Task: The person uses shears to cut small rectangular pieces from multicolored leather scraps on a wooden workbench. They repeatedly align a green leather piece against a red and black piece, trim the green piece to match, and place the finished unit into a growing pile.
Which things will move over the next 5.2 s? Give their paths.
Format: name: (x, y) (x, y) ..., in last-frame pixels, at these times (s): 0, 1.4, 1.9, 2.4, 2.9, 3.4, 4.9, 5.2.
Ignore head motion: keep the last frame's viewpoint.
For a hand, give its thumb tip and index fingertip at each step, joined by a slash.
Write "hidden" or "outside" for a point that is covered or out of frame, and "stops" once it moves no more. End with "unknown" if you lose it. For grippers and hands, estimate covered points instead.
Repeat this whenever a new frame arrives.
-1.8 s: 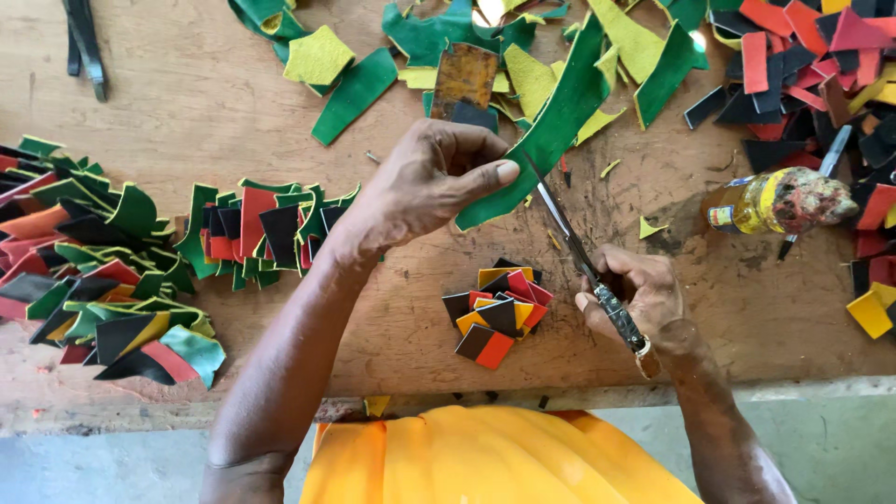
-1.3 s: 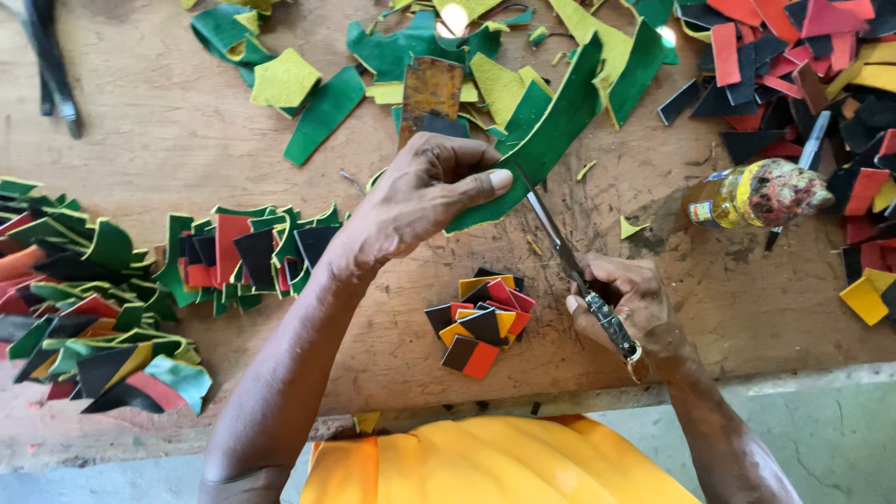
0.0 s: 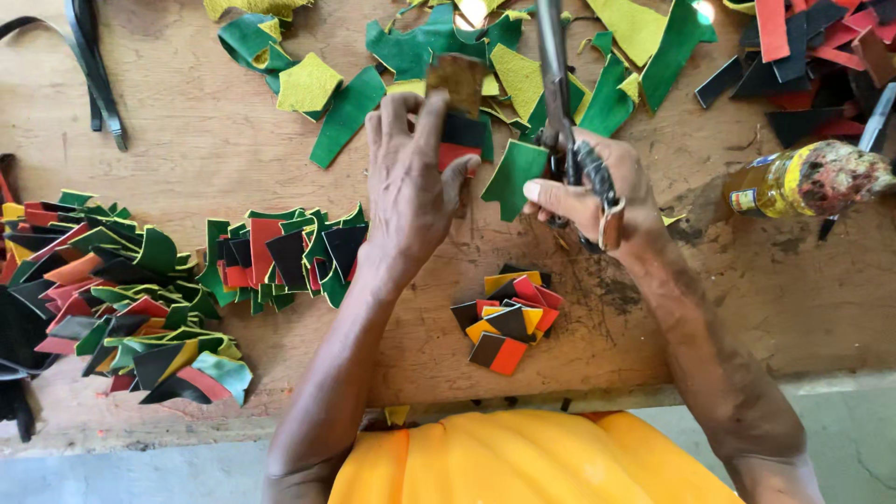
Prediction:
large metal shears: (563, 126) (556, 209) (558, 202) (555, 203) (561, 200) (558, 202) (598, 142) (624, 179)
small green leather piece: (514, 179) (484, 50) (493, 40) (496, 43) (505, 46) (503, 50) (498, 119) (500, 163)
small red and black leather piece: (461, 143) hidden hidden hidden hidden hidden hidden (456, 178)
left hand: (469, 162)/(444, 96) (501, 54)/(478, 2) (504, 62)/outside (508, 65)/outside (516, 75)/(500, 1) (510, 74)/(499, 2) (507, 138)/(471, 65) (503, 187)/(483, 136)
right hand: (525, 185)/(531, 163) (525, 247)/(537, 214) (528, 235)/(548, 223) (526, 233)/(549, 223) (536, 232)/(546, 228) (538, 226)/(543, 229) (583, 183)/(625, 180) (509, 196)/(528, 119)

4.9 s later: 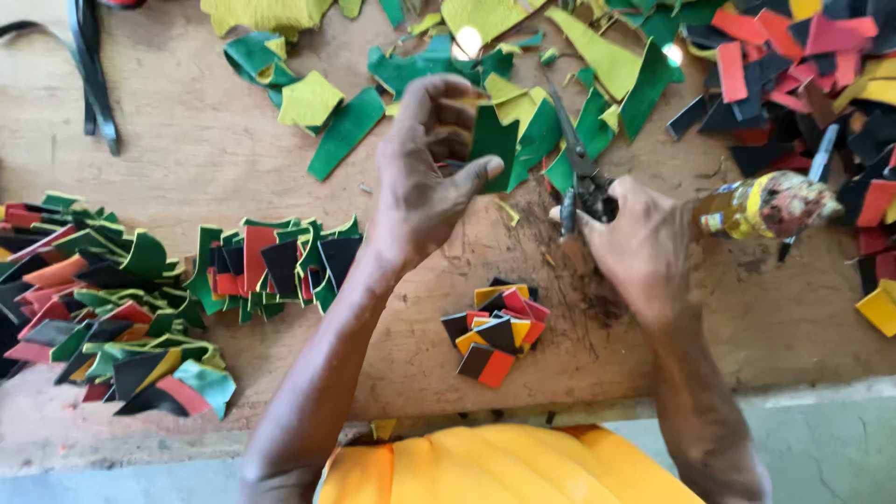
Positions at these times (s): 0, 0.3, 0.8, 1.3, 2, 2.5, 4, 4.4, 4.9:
large metal shears: (581, 168) (598, 197) stops
small green leather piece: (493, 144) (493, 184) (492, 150) (489, 153) (480, 162) (477, 168) (484, 181) (479, 185) (476, 181)
small red and black leather piece: hidden (452, 198) (441, 171) (427, 157) (442, 171) (437, 178) (447, 187) (442, 189) (438, 184)
stained brown rectangular template: hidden (446, 119) (446, 142) (431, 145) (452, 155) (453, 163) (457, 174) (454, 178) (455, 147)
left hand: (501, 162)/(468, 96) (496, 207)/(477, 160) (447, 186)/(419, 160) (424, 161)/(423, 152) (445, 182)/(447, 164) (453, 192)/(448, 171) (456, 184)/(452, 178) (459, 189)/(449, 183) (455, 186)/(440, 165)
right hand: (569, 205)/(607, 203) (503, 214)/(520, 145) (508, 155)/(521, 147) (499, 165)/(504, 146) (492, 171)/(494, 149) (491, 174)/(496, 146) (488, 186)/(494, 160) (483, 190)/(490, 165) (479, 200)/(483, 173)

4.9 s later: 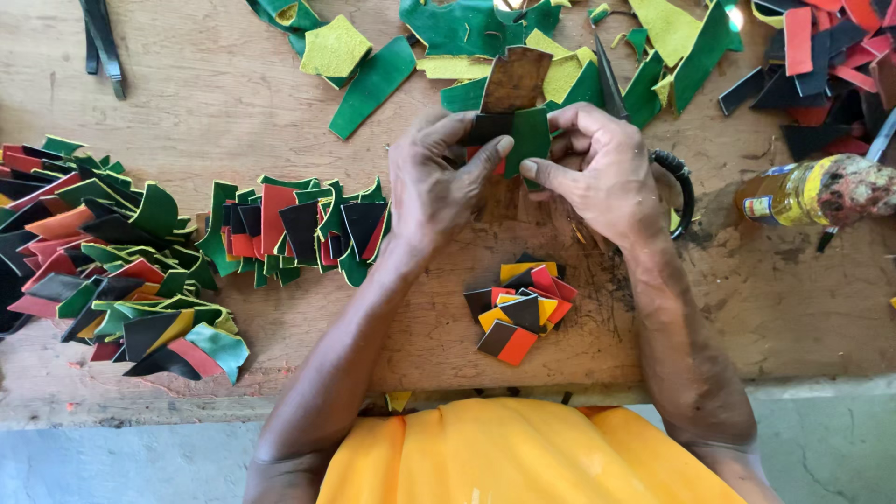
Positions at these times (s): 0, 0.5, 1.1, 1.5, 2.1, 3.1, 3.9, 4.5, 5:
small green leather piece: (529, 140) (522, 150) (396, 222) (386, 218) (372, 211) (386, 212) stops
small red and black leather piece: (486, 140) (425, 163) hidden hidden hidden hidden hidden hidden hidden
row of stacked multicolored leather pieces: (294, 227) (294, 227) (294, 227) (294, 227) (294, 227) (315, 217) (320, 183) stops
left hand: (505, 144)/(491, 118) (406, 175)/(392, 153) (381, 226)/(366, 210) (381, 230)/(384, 208) (360, 228)/(338, 191) (376, 237)/(241, 202) (365, 222)/(270, 151) (368, 222)/(279, 168) (362, 220)/(278, 172)
right hand: (529, 163)/(536, 131) (542, 155)/(540, 132) (395, 220)/(378, 192) (394, 211)/(367, 175) (371, 223)/(351, 179) (224, 196)/(200, 180) (218, 144)/(207, 132) (231, 159)/(224, 155) (223, 169)/(197, 179)

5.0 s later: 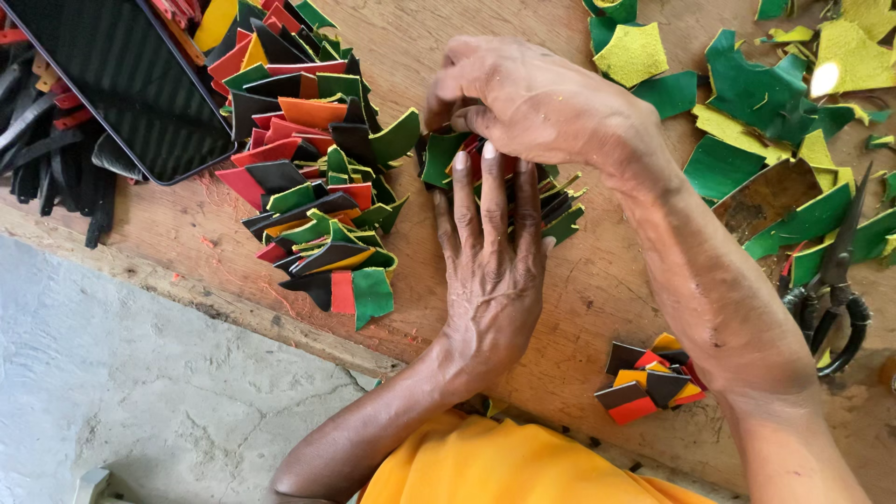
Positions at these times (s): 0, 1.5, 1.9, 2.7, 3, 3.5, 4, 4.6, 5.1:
stained brown rectangular template: (767, 200) (767, 200) (767, 200) (767, 200) (767, 200) (769, 266) (787, 253) (760, 259) (784, 253)
wide red and black leather piece: hidden hidden hidden (749, 371) (742, 348) (741, 309) (759, 292) (764, 262) (762, 273)
left hand: (539, 237)/(521, 162) (663, 354)/(725, 302) (659, 429)/(754, 379) (683, 449)/(777, 372) (713, 286)/(750, 229) (737, 256)/(760, 235) (737, 282)/(747, 256) (728, 247)/(731, 235) (737, 278)/(744, 260)
right hand: (462, 126)/(434, 122) (748, 312)/(756, 297) (764, 395)/(771, 369) (758, 368)/(765, 352) (778, 358)/(776, 335) (787, 323)/(784, 303) (779, 316)/(822, 267) (771, 294)/(801, 260) (787, 293)/(795, 263)

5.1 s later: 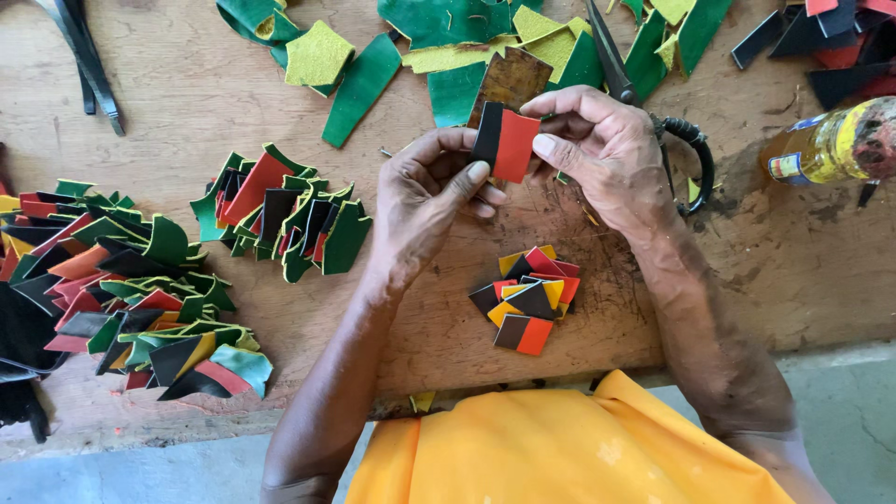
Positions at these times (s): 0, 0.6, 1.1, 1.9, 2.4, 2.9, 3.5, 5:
stained brown rectangular template: (507, 112) (496, 142) (495, 142) (496, 140) (500, 145) (500, 143) (511, 127) (512, 137)
wide red and black leather piece: (507, 141) (512, 123) (510, 132) (490, 137) (497, 132) (500, 153) (497, 150) (488, 166)
left hand: (482, 164)/(487, 140) (486, 183)/(446, 112) (482, 176)/(471, 147) (472, 172)/(474, 145) (465, 157)/(459, 162) (469, 154)/(457, 151) (474, 167)/(464, 157) (457, 157)/(461, 137)
right hand: (539, 142)/(532, 111) (546, 133)/(548, 104) (540, 139)/(544, 112) (522, 152)/(537, 115) (523, 152)/(531, 112) (515, 167)/(524, 132) (523, 163)/(530, 110) (529, 153)/(530, 121)

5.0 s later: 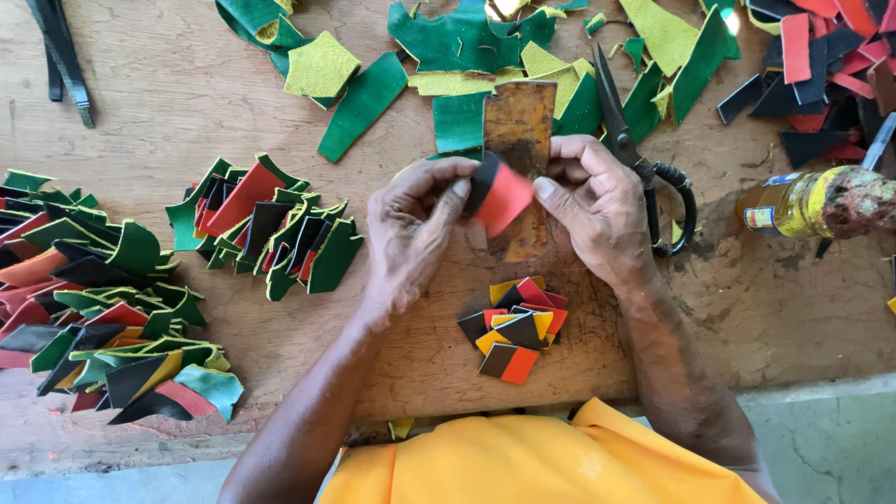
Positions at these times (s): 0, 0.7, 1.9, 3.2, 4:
large metal shears: (629, 151) (629, 151) (629, 151) (629, 151) (635, 171)
stained brown rectangular template: (519, 168) (507, 174) (504, 172) (458, 152) (507, 186)
wide red and black leather piece: (497, 195) (502, 200) (493, 181) (448, 153) (500, 183)
left hand: (467, 183)/(472, 164) (491, 200)/(485, 159) (477, 186)/(475, 168) (440, 169)/(404, 143) (497, 186)/(478, 162)
right hand: (539, 186)/(541, 155) (533, 177)/(535, 157) (522, 201)/(529, 166) (534, 198)/(537, 160) (629, 246)/(654, 209)

